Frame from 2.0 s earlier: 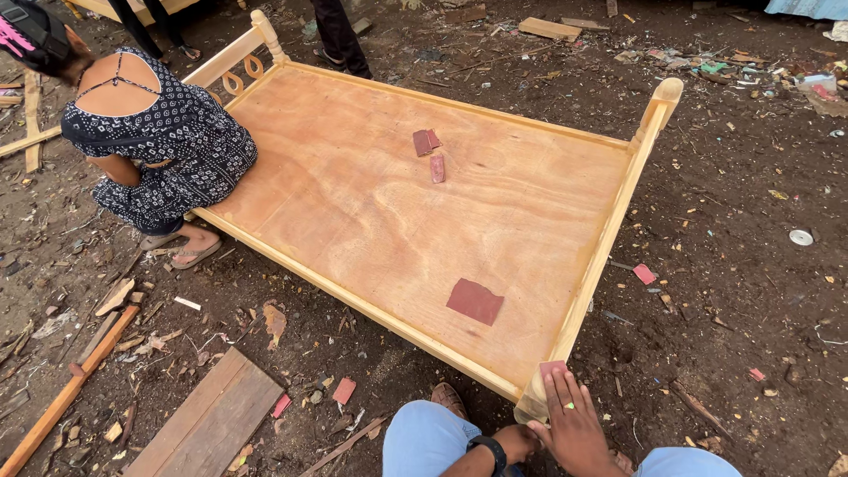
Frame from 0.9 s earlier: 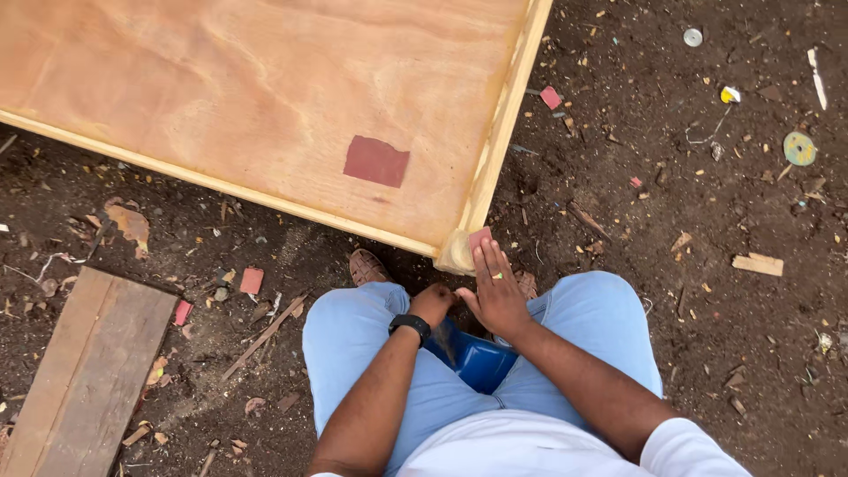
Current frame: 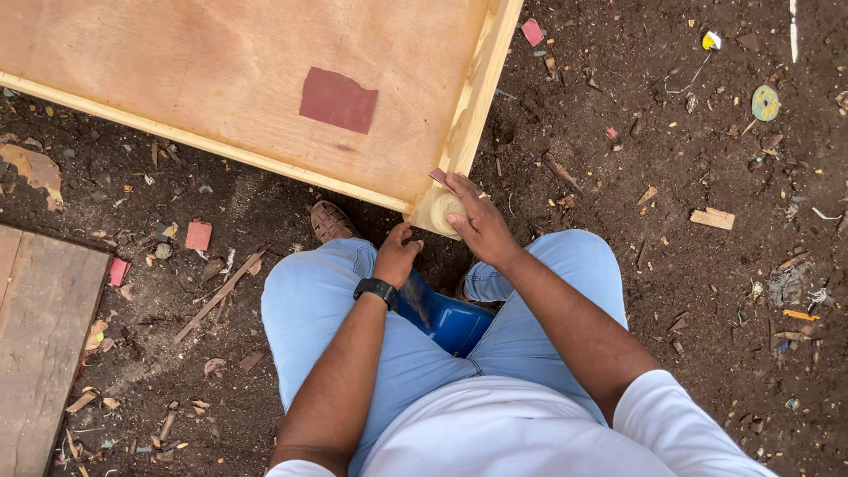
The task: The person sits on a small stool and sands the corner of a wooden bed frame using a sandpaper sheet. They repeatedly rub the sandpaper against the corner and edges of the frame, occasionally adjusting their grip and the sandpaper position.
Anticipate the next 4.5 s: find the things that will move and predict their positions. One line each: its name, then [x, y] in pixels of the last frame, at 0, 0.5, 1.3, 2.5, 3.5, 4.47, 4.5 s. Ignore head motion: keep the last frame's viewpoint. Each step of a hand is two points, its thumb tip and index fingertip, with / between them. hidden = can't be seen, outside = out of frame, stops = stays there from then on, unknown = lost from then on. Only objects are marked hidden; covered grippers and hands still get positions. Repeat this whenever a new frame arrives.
folded reddish sandpaper sheet: [440, 178] [472, 227] [450, 213] [450, 198] [443, 209] hidden hidden
left hand: [422, 242]/[409, 223] [417, 244]/[405, 215] [449, 235]/[446, 201] [442, 234]/[435, 201] [442, 233]/[436, 198] [457, 234]/[450, 201] [458, 232]/[452, 199]
right hand: [448, 214]/[449, 176] [472, 252]/[480, 212] [443, 253]/[453, 217] [444, 231]/[454, 193] [436, 250]/[446, 207] [453, 246]/[464, 207] [453, 250]/[464, 209]

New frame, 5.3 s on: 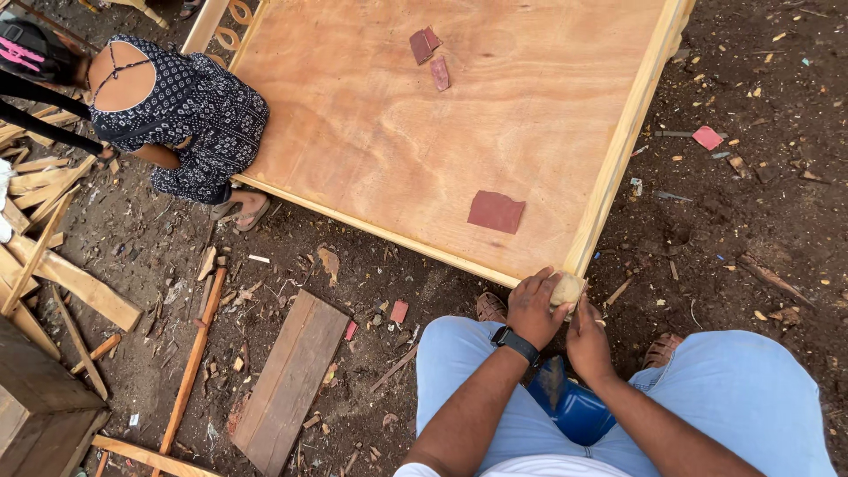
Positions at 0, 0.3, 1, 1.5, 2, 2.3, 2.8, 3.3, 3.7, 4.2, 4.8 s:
left hand: [568, 306]/[558, 273] [565, 301]/[555, 267] [550, 303]/[543, 271] [548, 306]/[541, 272] [548, 308]/[541, 274] [549, 307]/[542, 272] [531, 317]/[517, 285] [528, 313]/[520, 286] [525, 310]/[520, 288] [512, 316]/[519, 289] [509, 319]/[519, 292]
right hand: [574, 320]/[585, 291] [570, 322]/[583, 286] [559, 329]/[568, 289] [557, 333]/[565, 295] [554, 331]/[564, 297] [556, 333]/[566, 299] [559, 332]/[566, 297] [550, 324]/[564, 303] [544, 320]/[563, 298] [531, 331]/[577, 305] [540, 327]/[578, 297]

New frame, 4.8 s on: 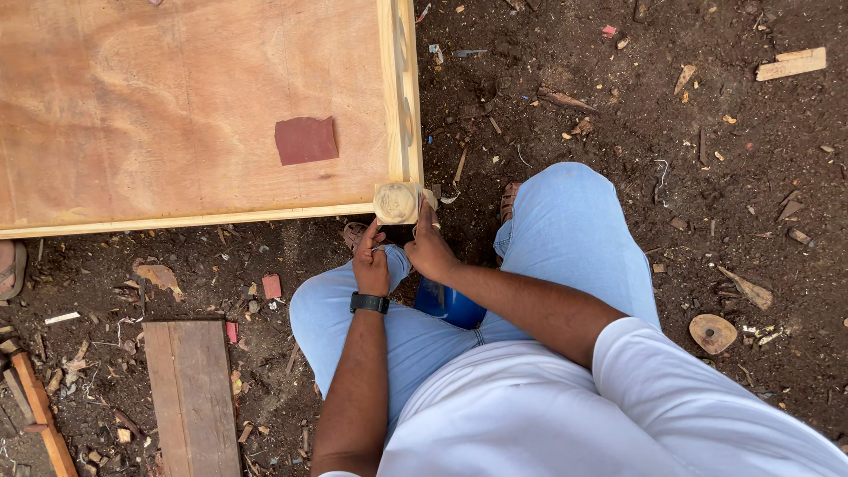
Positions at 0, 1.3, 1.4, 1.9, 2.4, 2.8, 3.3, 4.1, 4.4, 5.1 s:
folded reddish sandpaper sheet: [421, 203] [409, 170] [411, 176] [417, 175] [423, 180] [416, 167] [427, 190] [439, 185] [440, 190] [435, 214]
left hand: [381, 248]/[378, 219] [380, 249]/[375, 219] [379, 247]/[374, 217] [381, 245]/[374, 217] [381, 243]/[374, 216] [381, 242]/[376, 216] [386, 237]/[381, 212] [396, 228]/[393, 205] [400, 240]/[396, 215] [394, 250]/[390, 224]
right hand: [412, 241]/[432, 197] [425, 213]/[415, 164] [429, 217]/[415, 166] [437, 202]/[408, 177] [439, 208]/[414, 182] [432, 196]/[404, 169] [437, 218]/[430, 184] [446, 221]/[445, 182] [447, 220]/[443, 182] [446, 253]/[438, 211]

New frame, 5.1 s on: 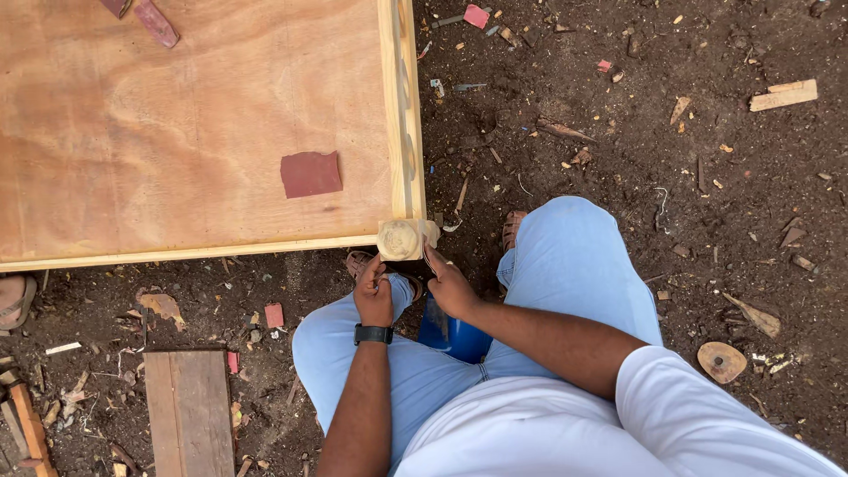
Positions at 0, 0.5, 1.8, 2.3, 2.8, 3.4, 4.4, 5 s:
folded reddish sandpaper sheet: [425, 246] [428, 239] [441, 212] [400, 261] [390, 251] [397, 245] [406, 237] [400, 242]
left hand: [383, 280]/[380, 254] [387, 279]/[381, 255] [393, 261]/[390, 248] [395, 266]/[401, 260] [400, 273]/[386, 239] [403, 270]/[392, 237] [408, 258]/[404, 229] [410, 263]/[398, 239]
right hand: [434, 285]/[428, 243] [435, 269]/[432, 230] [448, 236]/[442, 207] [427, 266]/[418, 267] [485, 268]/[481, 261] [488, 269]/[484, 262] [492, 281]/[486, 271] [486, 286]/[481, 272]

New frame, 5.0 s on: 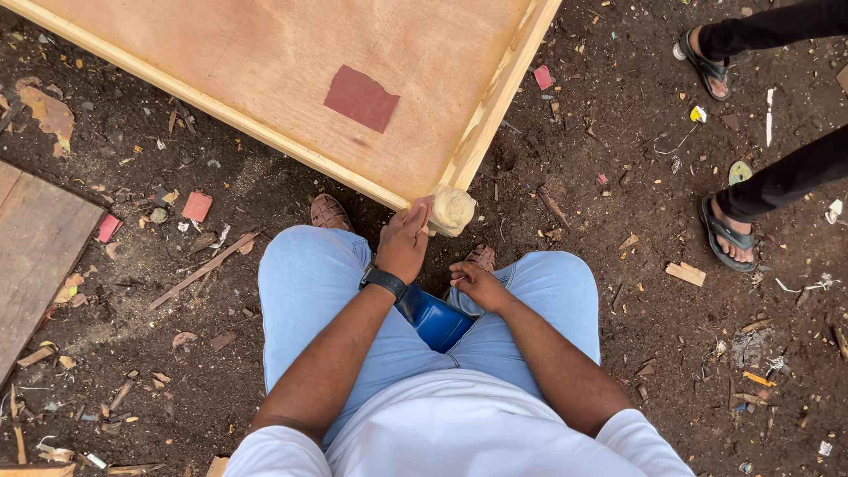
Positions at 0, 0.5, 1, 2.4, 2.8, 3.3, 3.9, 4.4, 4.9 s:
folded reddish sandpaper sheet: [423, 208] [409, 208] [408, 199] [403, 215] [408, 213] [433, 204] [426, 215] stops
left hand: [423, 232]/[421, 204] [428, 237]/[419, 201] [426, 239]/[418, 201] [414, 244]/[411, 210] [420, 249]/[413, 213] [436, 237]/[437, 202] [429, 247]/[428, 211] stops
right hand: [452, 284]/[449, 270] [443, 289]/[438, 275] [440, 290]/[436, 275] [435, 290]/[433, 274] [435, 288]/[432, 274] [434, 292]/[431, 276] [431, 289]/[428, 274] stops

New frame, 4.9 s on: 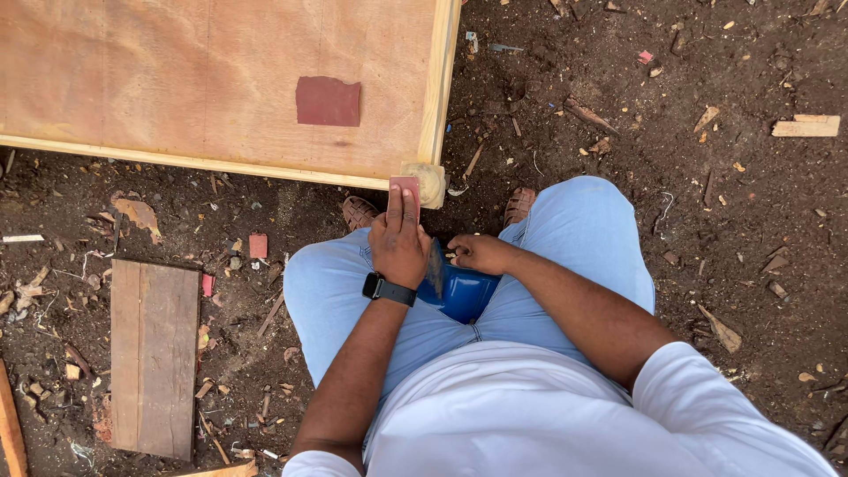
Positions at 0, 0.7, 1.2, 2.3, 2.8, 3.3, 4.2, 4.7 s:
folded reddish sandpaper sheet: [405, 195] [417, 196] [421, 196] [400, 194] [403, 180] [401, 167] [416, 200] [409, 197]
left hand: [418, 229]/[406, 188] [426, 235]/[417, 193] [425, 228]/[426, 194] [398, 230]/[400, 190] [400, 212]/[402, 173] [393, 198]/[400, 159] [439, 234]/[409, 201] [406, 233]/[366, 200]
right hand: [454, 262]/[450, 246] [452, 259]/[447, 243] [449, 260]/[447, 243] [447, 266]/[444, 248] [450, 263]/[448, 244] [455, 262]/[451, 244] [428, 234]/[422, 202] [404, 232]/[412, 190]

